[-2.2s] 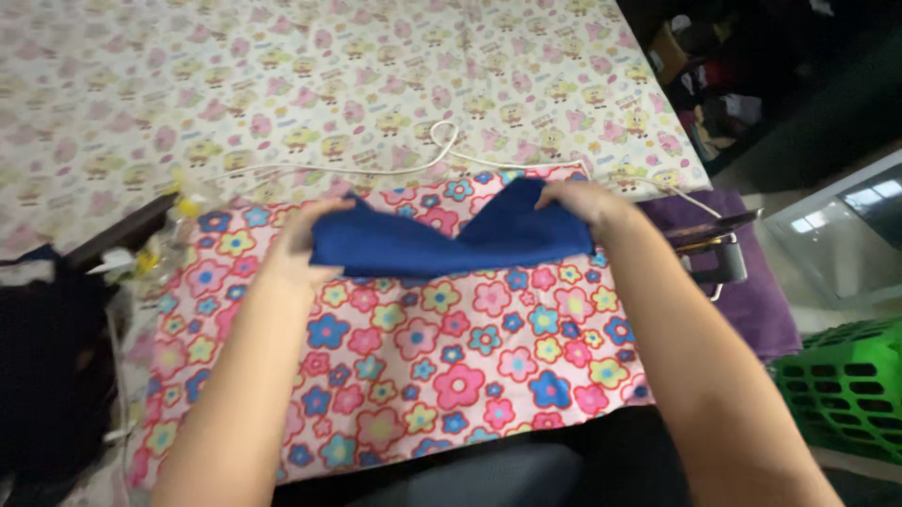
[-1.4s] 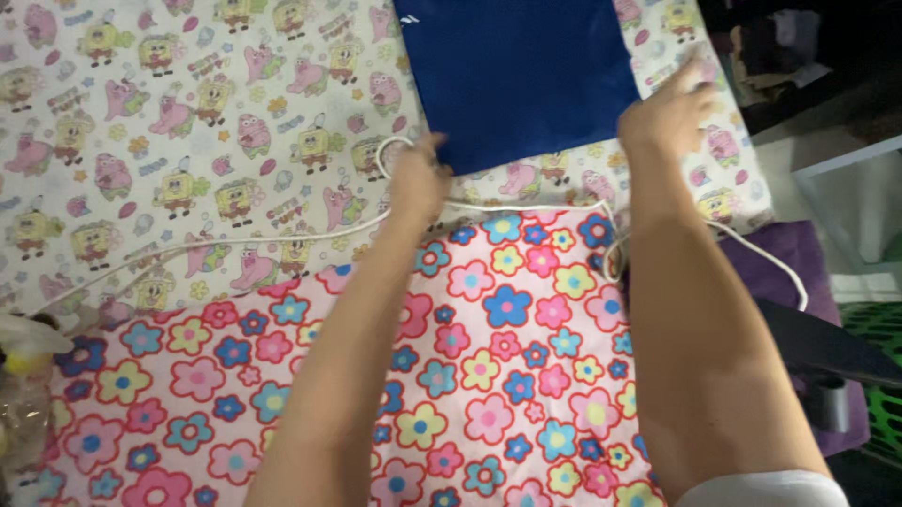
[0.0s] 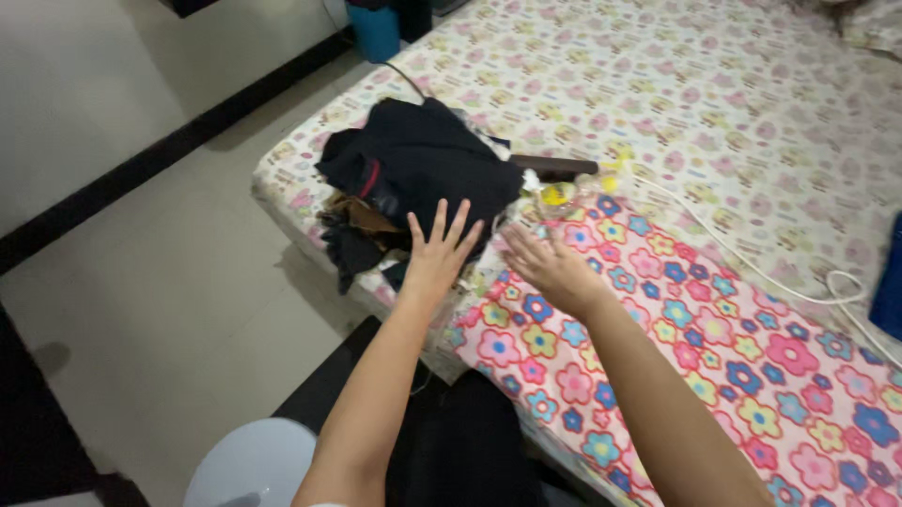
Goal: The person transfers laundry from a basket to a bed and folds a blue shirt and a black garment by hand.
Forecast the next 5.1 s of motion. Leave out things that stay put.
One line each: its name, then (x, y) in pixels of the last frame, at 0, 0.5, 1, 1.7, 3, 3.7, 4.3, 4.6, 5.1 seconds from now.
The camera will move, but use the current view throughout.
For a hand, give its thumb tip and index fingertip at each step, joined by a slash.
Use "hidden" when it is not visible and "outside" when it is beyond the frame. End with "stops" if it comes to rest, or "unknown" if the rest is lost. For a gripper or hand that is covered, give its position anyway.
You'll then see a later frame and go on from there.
black T-shirt with blue patch: (416, 162) (409, 147) (412, 146) (750, 363) outside outside outside outside outside
left hand: (458, 256)/(482, 224) (438, 150)/(431, 142) (397, 99)/(411, 101) (716, 292)/(664, 289) (641, 270)/(640, 251) outside outside outside outside
right hand: (531, 274)/(506, 248) (538, 271)/(526, 246) (632, 285)/(622, 268) (882, 337)/(857, 326) outside outside outside outside unknown

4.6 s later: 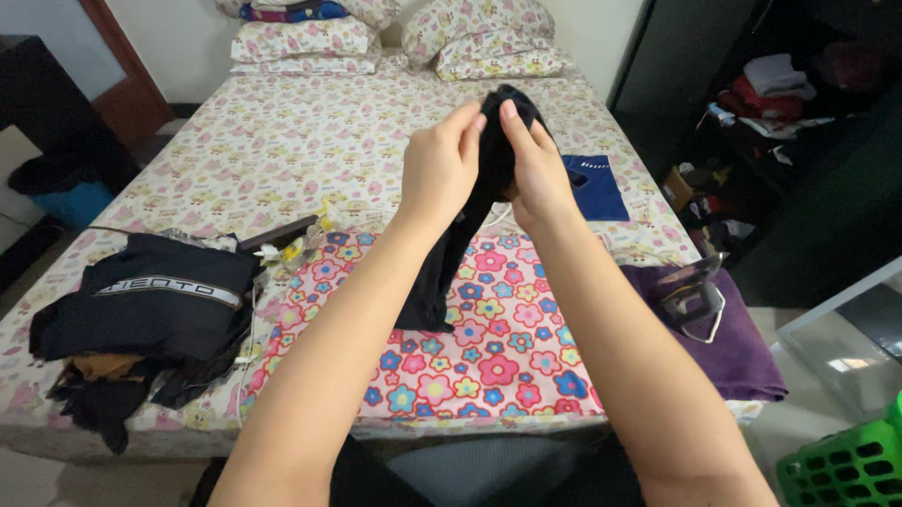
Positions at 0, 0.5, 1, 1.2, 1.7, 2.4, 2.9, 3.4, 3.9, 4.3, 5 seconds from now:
black T-shirt with blue patch: (468, 204) (454, 181) (466, 222) (450, 215) (458, 231) (458, 256) (461, 305) (456, 306) (463, 326) (464, 360) (448, 324)
left hand: (477, 121)/(476, 109) (341, 31)/outside outside outside (262, 55)/(267, 26) (326, 270)/(335, 267) (382, 339)/(391, 330) (416, 341)/(402, 327) (421, 327)/(415, 304) (458, 355)/(452, 291) (405, 264)/(407, 249)
right hand: (508, 111)/(489, 111) (635, 60)/(655, 22) (712, 12)/outside (744, 3)/outside (665, 46)/(642, 46) (601, 262)/(598, 266) (513, 365)/(524, 340) (531, 315)/(521, 295) (530, 291)/(525, 277) (492, 317)/(478, 306) (494, 311)/(499, 271)

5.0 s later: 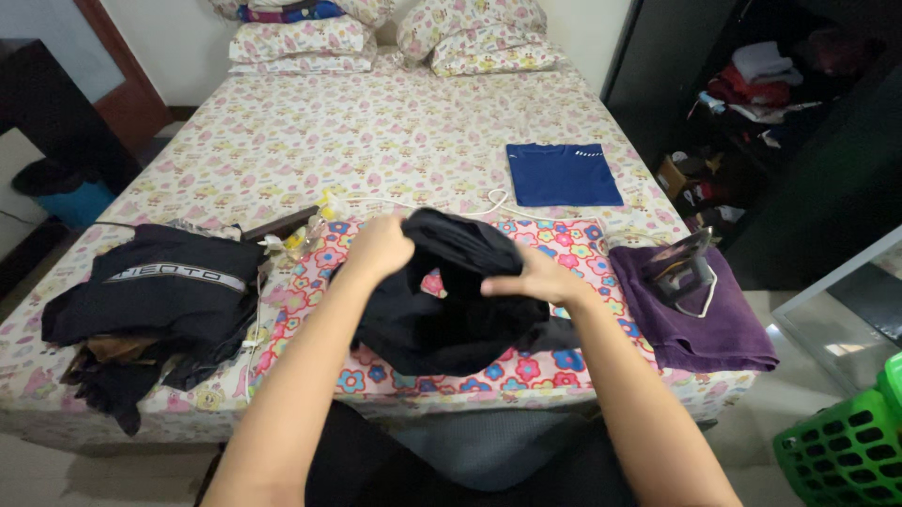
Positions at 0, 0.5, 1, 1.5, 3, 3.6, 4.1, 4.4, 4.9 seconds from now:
black T-shirt with blue patch: (448, 299) (459, 292) (478, 304) (492, 290) (426, 279) (466, 274) (449, 237) (456, 221) (444, 279)
left hand: (405, 241)/(407, 228) (431, 243)/(418, 204) (462, 250)/(441, 247) (479, 289)/(459, 265) (438, 174)/(422, 135) (448, 177)/(461, 179) (369, 159)/(372, 163) (407, 217)/(366, 184) (389, 263)/(372, 246)
right hand: (492, 284)/(496, 247) (510, 278)/(508, 271) (517, 243)/(497, 245) (513, 255)/(498, 252) (516, 199)/(504, 197) (538, 185)/(496, 186) (613, 142)/(601, 131) (663, 135)/(683, 118) (627, 161)/(632, 130)

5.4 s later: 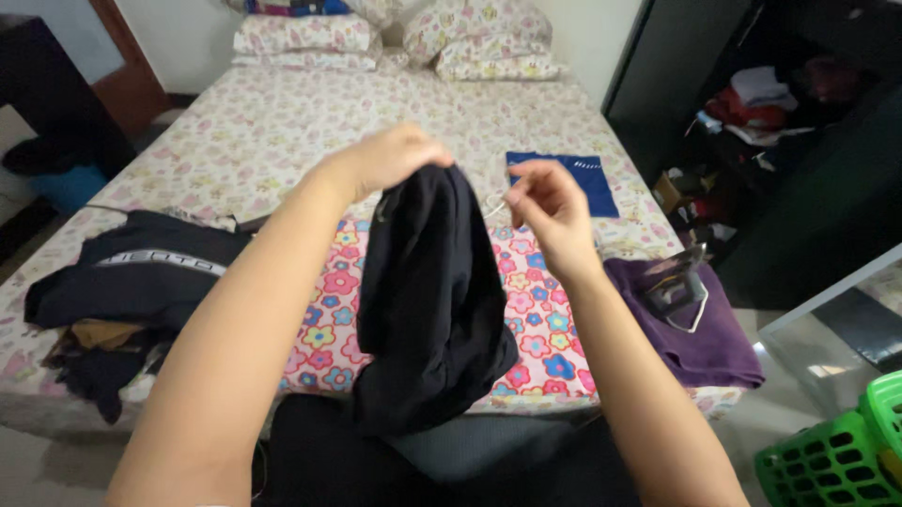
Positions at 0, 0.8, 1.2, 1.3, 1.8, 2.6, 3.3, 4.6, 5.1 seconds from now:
black T-shirt with blue patch: (430, 296) (472, 290) (479, 316) (477, 317) (479, 309) (479, 256) (428, 172) (474, 275) (469, 276)
left hand: (445, 156)/(447, 171) (500, 161)/(503, 170) (503, 211)/(501, 219) (502, 215)/(499, 221) (484, 185)/(487, 190) (381, 127)/(384, 131) outside (459, 308)/(440, 309) (444, 321)/(443, 315)
right hand: (507, 203)/(506, 183) (532, 195)/(527, 195) (528, 225)/(513, 223) (521, 233)/(487, 233) (532, 234)/(488, 231) (644, 165)/(629, 145) (743, 30)/(755, 11) (508, 342)/(511, 329) (531, 345)/(518, 334)

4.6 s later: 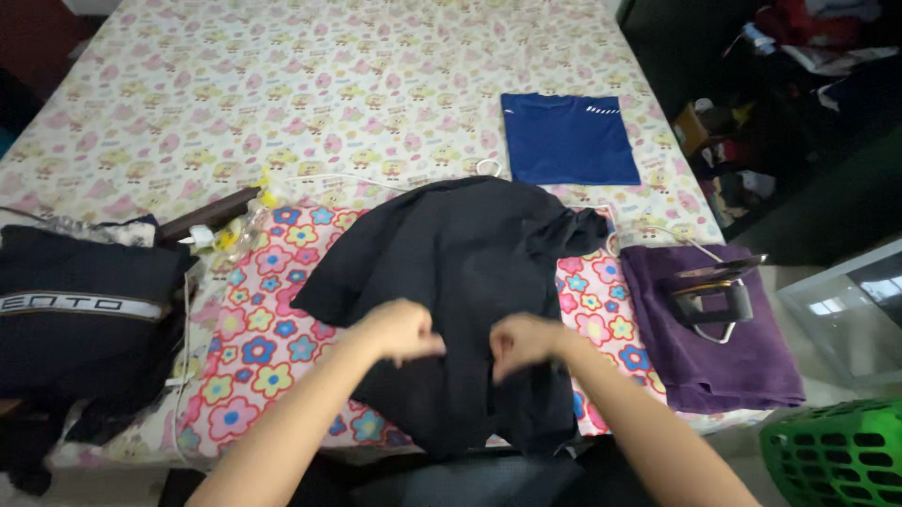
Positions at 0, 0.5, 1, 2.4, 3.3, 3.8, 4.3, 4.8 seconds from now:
black T-shirt with blue patch: (458, 296) (451, 292) (465, 284) (453, 254) (478, 274) (450, 353) (469, 340) (469, 318)
left hand: (438, 353)/(415, 349) (421, 363)/(420, 354) (250, 213)/(252, 201) unknown
right hand: (501, 379)/(505, 357) (528, 367)/(513, 351) (712, 250)/(686, 213) unknown

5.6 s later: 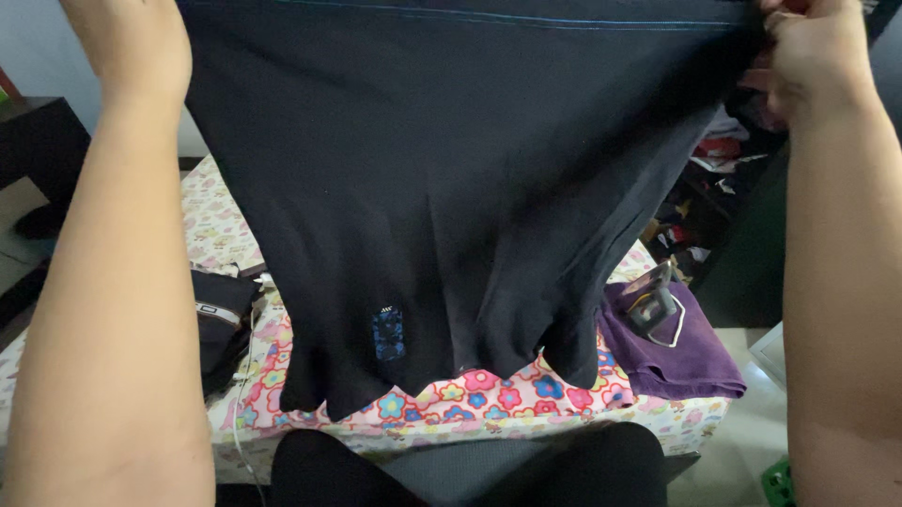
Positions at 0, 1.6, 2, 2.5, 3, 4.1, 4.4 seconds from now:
black T-shirt with blue patch: (451, 190) (460, 188) (280, 153) (391, 253) (423, 296) (412, 290) (406, 287)

